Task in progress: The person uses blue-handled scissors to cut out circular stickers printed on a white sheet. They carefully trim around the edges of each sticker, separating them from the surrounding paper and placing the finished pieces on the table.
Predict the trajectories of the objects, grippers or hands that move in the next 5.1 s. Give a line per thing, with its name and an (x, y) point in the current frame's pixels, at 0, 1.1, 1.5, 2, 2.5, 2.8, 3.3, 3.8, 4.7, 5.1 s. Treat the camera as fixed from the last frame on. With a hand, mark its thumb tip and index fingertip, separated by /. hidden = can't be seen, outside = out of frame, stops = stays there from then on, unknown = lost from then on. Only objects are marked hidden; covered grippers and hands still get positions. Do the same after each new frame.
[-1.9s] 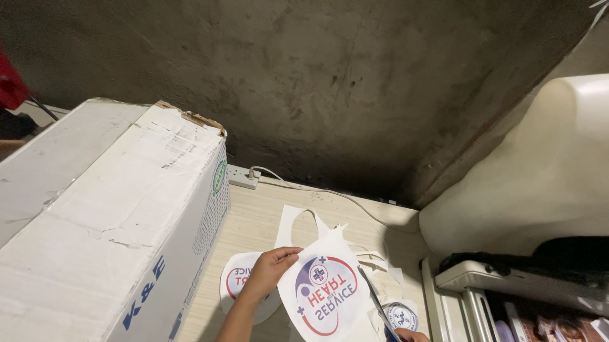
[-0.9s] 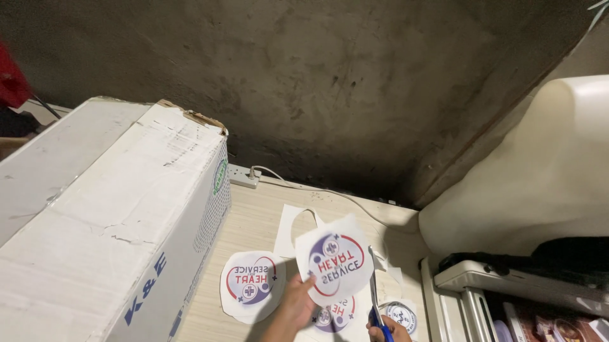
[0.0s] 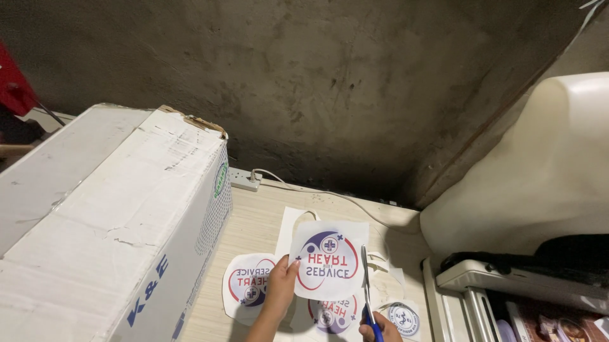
Service Heart sticker sheet: (329, 259) (324, 267) (327, 280) (323, 283) (325, 289) (322, 290) (324, 293) (325, 287) (325, 283) (317, 274)
left hand: (297, 261)/(303, 259) (291, 254)/(295, 251) (300, 258)/(301, 253) (296, 255)/(298, 251) (303, 259)/(305, 254) (301, 259)/(303, 255) (308, 256)/(310, 255) (312, 250)/(314, 248) (309, 293)/(314, 289) (296, 269)/(297, 267)
right hand: (360, 322)/(362, 323) (366, 331)/(370, 331) (375, 332)/(369, 327) (372, 332)/(372, 331) (383, 327)/(376, 327) (380, 334)/(380, 331) (386, 324)/(376, 327) (388, 322)/(380, 325) (369, 323)/(365, 329) (369, 326)/(362, 328)

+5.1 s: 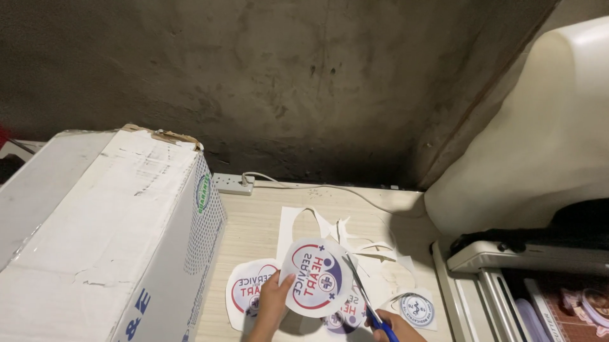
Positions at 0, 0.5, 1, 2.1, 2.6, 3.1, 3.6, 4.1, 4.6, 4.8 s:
blue-handled scissors: (368, 305) (369, 304) (370, 304) (370, 303) (371, 303) (371, 295) (367, 288) stops
Service Heart sticker sheet: (316, 276) (314, 274) (318, 281) (319, 287) (321, 286) (308, 282) (260, 288) stops
bunch of thin white paper strips: hidden hidden hidden hidden hidden (298, 311) (298, 311) (298, 311) (306, 289) (313, 284)
left hand: (293, 275)/(295, 272) (290, 268)/(291, 264) (294, 268)/(296, 269) (295, 274)/(296, 262) (295, 270)/(296, 258) (284, 265)/(290, 257) (243, 267)/(248, 256) (307, 323)/(299, 300) (348, 330)/(334, 278) (337, 311)/(331, 288)
right hand: (375, 326)/(370, 326) (369, 327)/(374, 328) (378, 320)/(368, 324) (376, 322)/(370, 324) (371, 323)/(373, 326) (358, 310)/(367, 310) (369, 307)/(374, 305) (360, 309)/(375, 304) (362, 302)/(377, 304) (368, 308)/(374, 302)

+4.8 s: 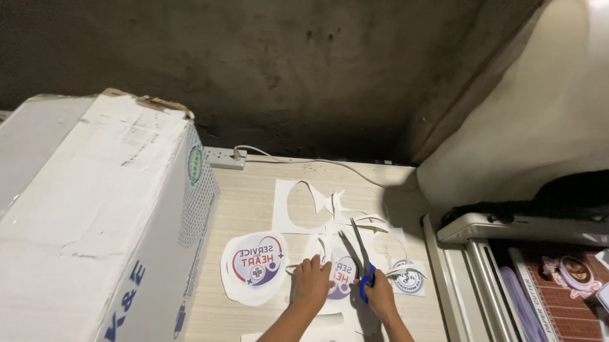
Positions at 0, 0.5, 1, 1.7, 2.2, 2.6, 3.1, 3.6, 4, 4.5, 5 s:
blue-handled scissors: (364, 264) (363, 269) (366, 276) (355, 278) (358, 274) (360, 277) (359, 277) (359, 272) (357, 272) (350, 255) (349, 255)
white paper offcut with oval hole: (300, 206) (300, 206) (300, 206) (300, 206) (300, 206) (300, 206) (300, 206) (288, 204) (301, 193) stops
curved white paper offcut: (366, 221) (366, 221) (366, 221) (366, 221) (366, 221) (365, 224) (346, 209) (332, 203) (343, 202) stops
bunch of thin white paper strips: (312, 258) (313, 231) (298, 210) (298, 210) (298, 210) (298, 210) (298, 210) (283, 200) (295, 190) stops
thin white paper strip: (403, 270) (403, 270) (403, 270) (390, 258) (328, 196) (320, 193) (320, 193) hidden hidden hidden hidden
left hand: (334, 286)/(328, 264) (316, 229)/(320, 227) (373, 233)/(369, 215) (387, 252)/(390, 249) (326, 205)/(325, 198) (376, 243)/(380, 218) (352, 234)/(361, 219) (313, 231)/(310, 217) (320, 228)/(319, 216) (318, 275)/(309, 255) (312, 281)/(307, 265)
right hand: (363, 283)/(369, 278) (365, 291)/(372, 284) (369, 292)/(376, 281) (367, 292)/(370, 280) (365, 296)/(371, 284) (360, 293)/(371, 282) (361, 295)/(371, 277) (360, 291)/(371, 280) (365, 293)/(371, 281) (351, 275)/(362, 264) (359, 274)/(360, 264)

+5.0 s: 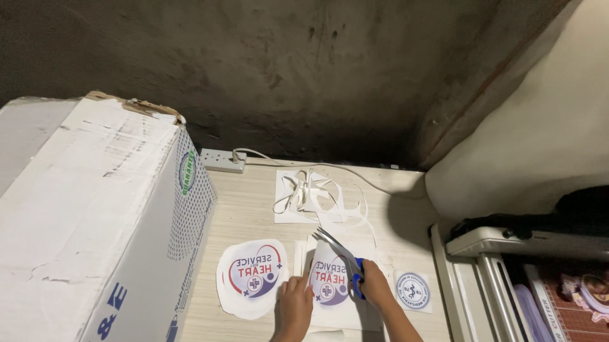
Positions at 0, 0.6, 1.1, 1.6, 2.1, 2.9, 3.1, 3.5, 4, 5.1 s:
blue-handled scissors: (350, 261) (365, 264) (377, 299) (365, 298) (367, 299) (375, 293) (375, 292) (378, 296) (388, 289) (395, 287)
Service Heart sticker sheet: (329, 279) (325, 271) (315, 248) (323, 244) (322, 244) (332, 257) (332, 257) (334, 260) (340, 266) (335, 275)
left hand: (311, 290)/(305, 273) (301, 279)/(297, 279) (290, 265)/(288, 271) (296, 261)/(295, 271) (292, 260)/(292, 268) (300, 267)/(298, 265) (300, 267)/(298, 264) (300, 269)/(298, 267) (306, 269)/(302, 271) (298, 270)/(302, 264)
right hand: (360, 281)/(361, 270) (352, 283)/(364, 275) (368, 321)/(364, 311) (359, 325)/(354, 311) (364, 321)/(359, 318) (365, 321)/(364, 313) (363, 320)/(364, 315) (373, 325)/(365, 312) (380, 313)/(379, 309) (397, 312)/(396, 301)

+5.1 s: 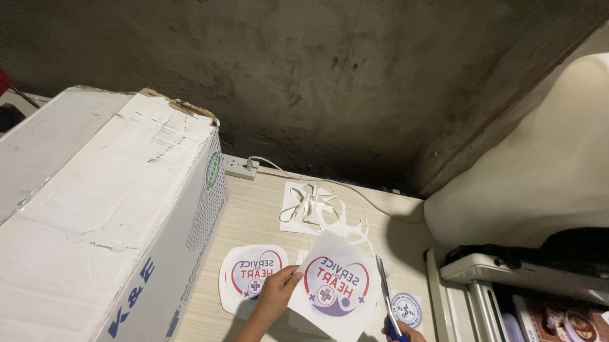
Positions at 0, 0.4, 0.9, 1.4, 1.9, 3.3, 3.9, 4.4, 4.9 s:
blue-handled scissors: (388, 306) (392, 307) (389, 309) (390, 311) (391, 310) (389, 310) (373, 305) stops
Service Heart sticker sheet: (335, 283) (332, 286) (326, 288) (324, 288) (326, 294) (342, 272) (332, 263) (337, 267) (336, 267)
left hand: (301, 274)/(304, 270) (297, 273)/(300, 270) (290, 269)/(294, 266) (288, 268)/(293, 265) (291, 270)/(296, 268) (308, 294)/(327, 298) (299, 277)/(304, 280) (306, 283)/(310, 287) (305, 281)/(309, 284)
right hand: (388, 331)/(387, 320) (398, 332)/(397, 330) (402, 337)/(399, 335) (402, 337)/(400, 335) (401, 336)/(398, 334) (392, 337)/(389, 328) (377, 332)/(366, 316) (376, 327)/(365, 322) (368, 325)/(367, 324)

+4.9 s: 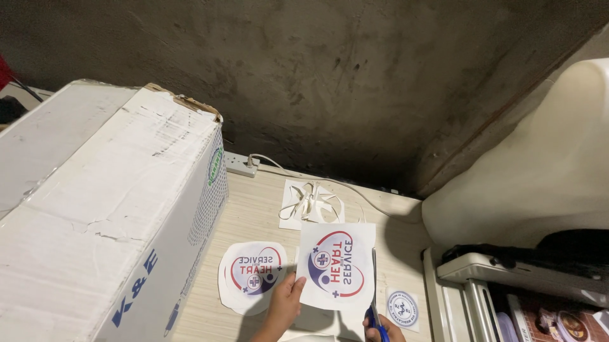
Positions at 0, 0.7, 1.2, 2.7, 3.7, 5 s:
blue-handled scissors: (374, 302) (378, 302) (381, 300) (395, 302) stops
Service Heart sticker sheet: (336, 265) (340, 270) (342, 273) (332, 282) (333, 288) (336, 277)
left hand: (305, 278)/(309, 282) (306, 280)/(311, 285) (307, 281)/(311, 284) (298, 272)/(301, 275) (299, 269)/(304, 269) (308, 247)/(312, 248)
right hand: (367, 324)/(366, 323) (375, 323)/(366, 318) (381, 324)/(372, 318) (402, 331)/(401, 326) (403, 333)/(403, 330) (409, 323)/(401, 325)

